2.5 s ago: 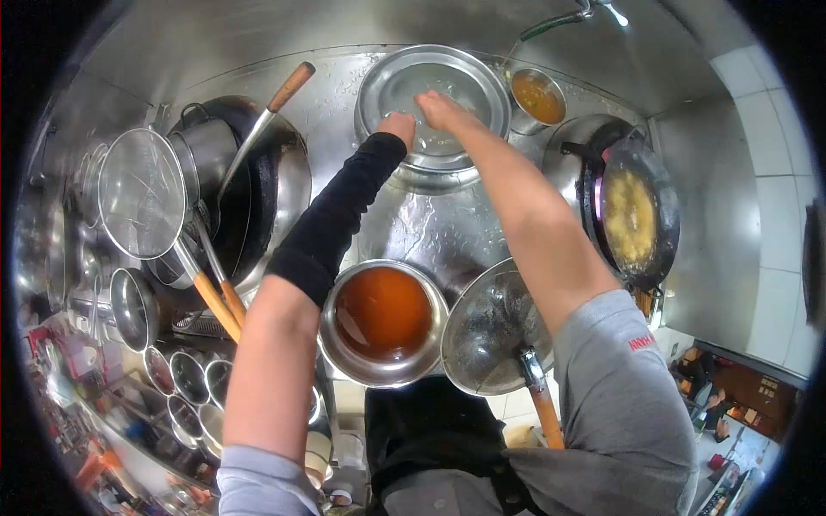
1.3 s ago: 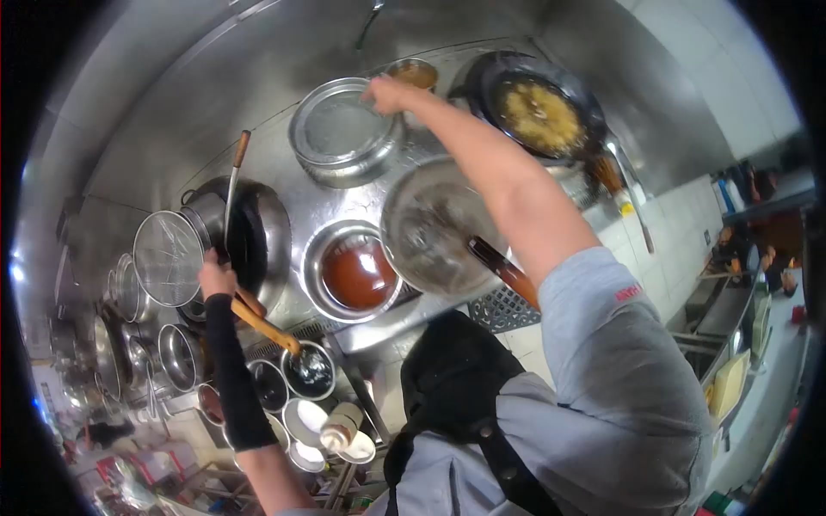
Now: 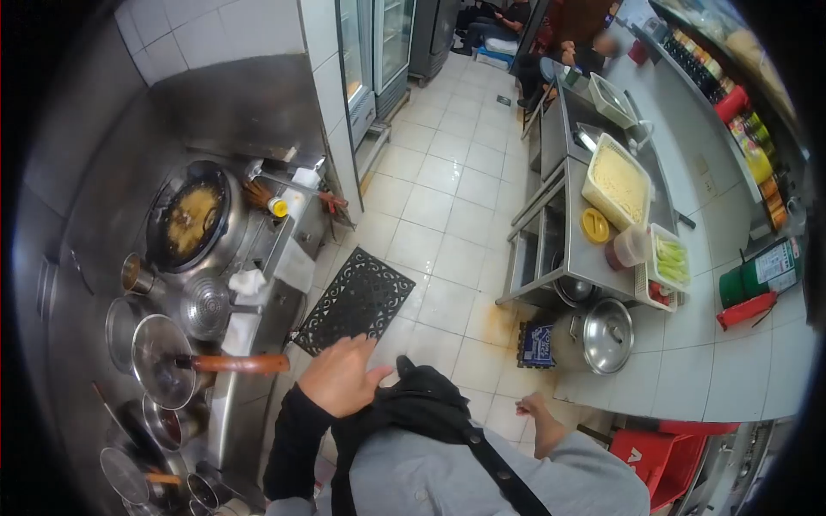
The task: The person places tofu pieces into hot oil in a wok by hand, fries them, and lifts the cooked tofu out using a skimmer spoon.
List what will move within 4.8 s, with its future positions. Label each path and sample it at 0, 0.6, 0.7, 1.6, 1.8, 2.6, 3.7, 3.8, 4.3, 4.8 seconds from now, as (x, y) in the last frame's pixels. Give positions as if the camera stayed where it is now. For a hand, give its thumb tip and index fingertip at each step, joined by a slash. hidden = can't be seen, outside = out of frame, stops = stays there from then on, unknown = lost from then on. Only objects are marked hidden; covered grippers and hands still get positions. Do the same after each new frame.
mesh skimmer with wooden handle: (178, 362) (178, 362) (178, 362) (178, 362) (177, 353) (170, 192) (166, 153) (179, 152) (193, 167) (184, 193)
left hand: (388, 371)/(371, 345) (278, 306)/(264, 305) (259, 316)/(246, 316) (234, 346)/(241, 342) (230, 300)/(221, 304) (151, 171)/(141, 153) (262, 250)/(252, 240) (279, 274)/(269, 267) (278, 255)/(270, 246) (279, 263)/(273, 256)
right hand: (517, 402)/(520, 403) (366, 270)/(367, 262) (342, 270)/(341, 261) (315, 259)/(315, 255) (275, 258)/(280, 263) (238, 186)/(233, 187) (215, 155)/(210, 158) (233, 150)/(228, 153) (244, 171)/(241, 170) (236, 183)/(232, 183)

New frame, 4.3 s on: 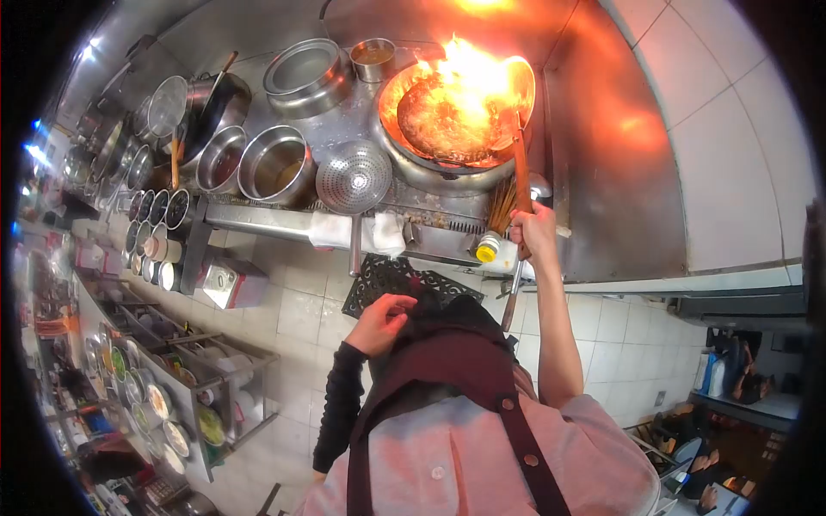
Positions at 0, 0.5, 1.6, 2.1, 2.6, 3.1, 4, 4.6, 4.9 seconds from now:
mesh skimmer with wooden handle: (511, 110) (475, 108) (511, 109) (478, 111) (473, 96) (512, 95) (469, 108) (490, 88) (518, 93)
left hand: (403, 317)/(413, 302) (395, 321)/(403, 306) (356, 268)/(363, 270) (353, 305)/(360, 303) (367, 347)/(364, 348) (364, 368)/(366, 371) (360, 362)/(364, 366) (350, 355)/(354, 359) (354, 328)/(347, 332)
right hand: (515, 216)/(516, 210) (496, 210)/(495, 202) (529, 214)/(525, 207) (488, 208)/(486, 199) (516, 224)/(512, 215) (536, 210)/(533, 204) (494, 204)/(488, 197) (522, 207)/(520, 197) (536, 207)/(534, 201)

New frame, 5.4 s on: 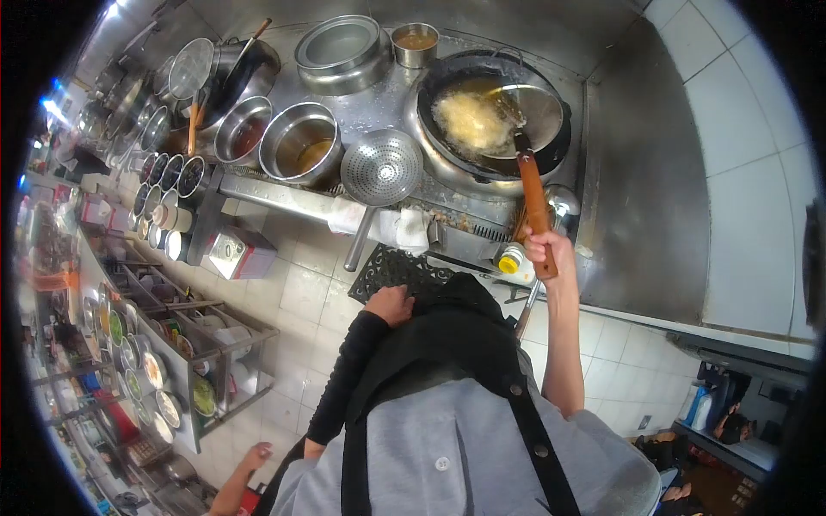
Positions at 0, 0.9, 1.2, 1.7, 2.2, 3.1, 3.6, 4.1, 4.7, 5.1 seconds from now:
mesh skimmer with wooden handle: (520, 130) (536, 94) (555, 99) (574, 113) (546, 100) (522, 82) (494, 63) (358, 45) (562, 108) (549, 129)
left hand: (412, 299)/(403, 295) (408, 307)/(397, 304) (404, 309)/(393, 306) (410, 309)/(400, 298) (417, 318)/(408, 304) (417, 321)/(407, 311) (413, 315)/(404, 298) (407, 319)/(398, 300) (420, 307)/(415, 284) (431, 301)/(427, 277)
right hand: (535, 239)/(529, 227) (555, 220)/(554, 214) (568, 226)/(567, 219) (575, 236)/(576, 229) (574, 207)/(572, 202) (547, 200)/(546, 193) (526, 189)/(524, 177) (414, 116)/(415, 99) (563, 232)/(563, 228) (543, 258)/(543, 250)

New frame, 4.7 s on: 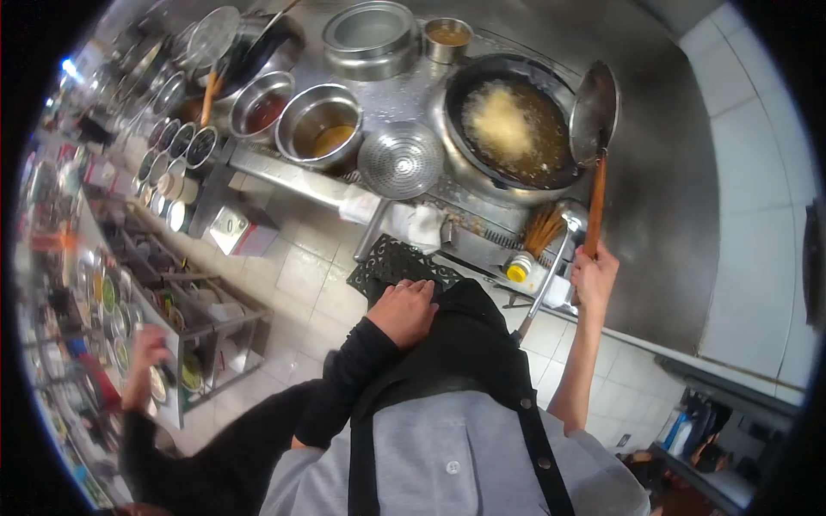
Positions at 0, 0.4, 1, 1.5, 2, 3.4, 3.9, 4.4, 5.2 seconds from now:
mesh skimmer with wooden handle: (596, 129) (580, 147) (521, 122) (519, 105) (485, 97) (546, 120) (549, 108) (537, 118) (566, 141)
left hand: (433, 309)/(430, 285) (444, 304)/(443, 280) (412, 299)/(412, 276) (352, 288)/(365, 264) (352, 281)/(378, 247) (446, 280)/(458, 258) (443, 280)/(456, 257) (441, 281)/(455, 259) (427, 281)/(435, 261)
right hand: (580, 251)/(580, 246) (558, 274)/(559, 266) (541, 257)/(537, 242) (502, 247)/(501, 242) (499, 281)/(497, 268) (544, 234)/(542, 222) (556, 256)/(557, 251) (561, 274)/(558, 264) (564, 263)/(565, 244)

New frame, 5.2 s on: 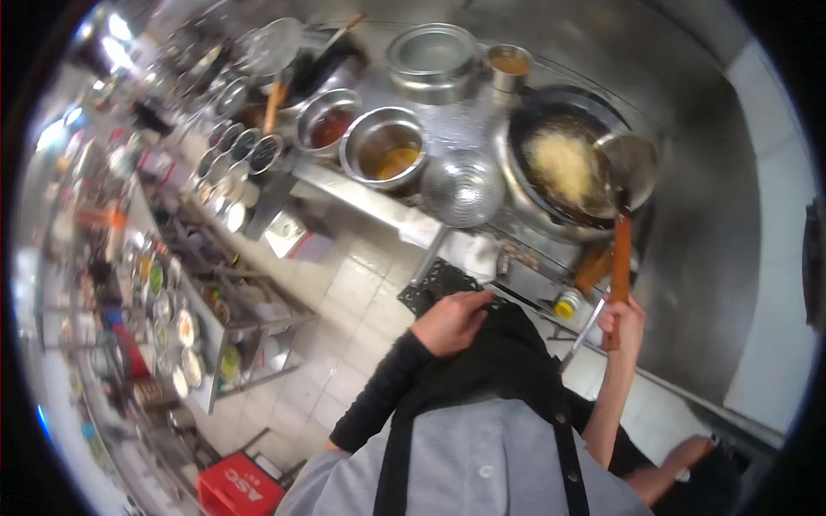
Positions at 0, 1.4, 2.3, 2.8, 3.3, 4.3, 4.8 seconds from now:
mesh skimmer with wooden handle: (622, 184) (591, 150) (609, 175) (595, 155) (622, 144) (610, 179) (586, 160)
left hand: (482, 315)/(491, 296) (491, 308)/(503, 286) (484, 304)/(495, 282) (473, 299)/(483, 278) (478, 296)/(489, 277) (433, 269)/(420, 256) (426, 270)/(420, 263)
right hand: (610, 306)/(613, 287) (614, 306)/(614, 294) (600, 292)/(598, 279) (600, 298)/(600, 286) (613, 296)/(613, 286) (598, 298)/(598, 285) (590, 292)/(586, 276)

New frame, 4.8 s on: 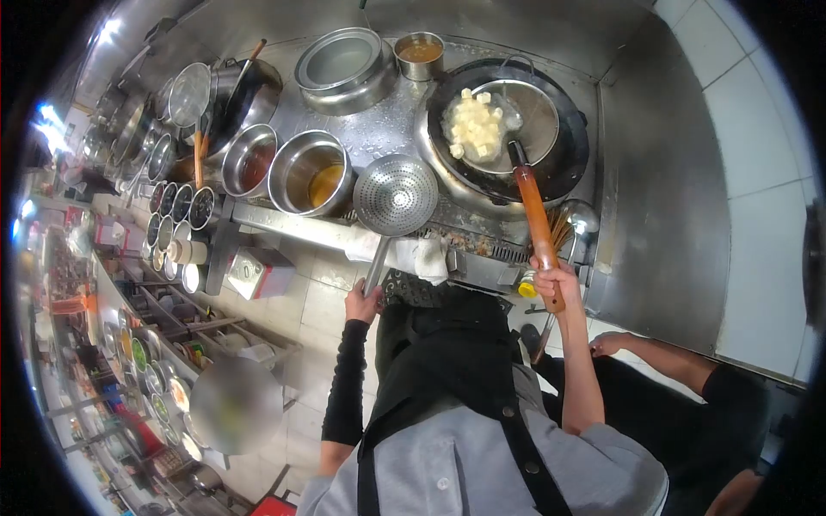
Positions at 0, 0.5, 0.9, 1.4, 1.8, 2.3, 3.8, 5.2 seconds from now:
mesh skimmer with wooden handle: (511, 137) (514, 146) (530, 128) (505, 129) (558, 139) (556, 146) (507, 146) (508, 131)
left hand: (377, 287)/(370, 280) (371, 298)/(351, 280) (391, 302)/(374, 278) (411, 323)/(407, 292) (416, 326)/(413, 296) (428, 332)/(433, 298) (437, 346)/(444, 310) (429, 324)/(436, 294)
right hand: (545, 273)/(537, 257) (554, 288)/(549, 274) (559, 277)/(555, 267) (566, 300)/(563, 288) (579, 297)/(576, 285) (558, 269)/(557, 255) (558, 308)/(554, 295) (557, 278)/(553, 267)

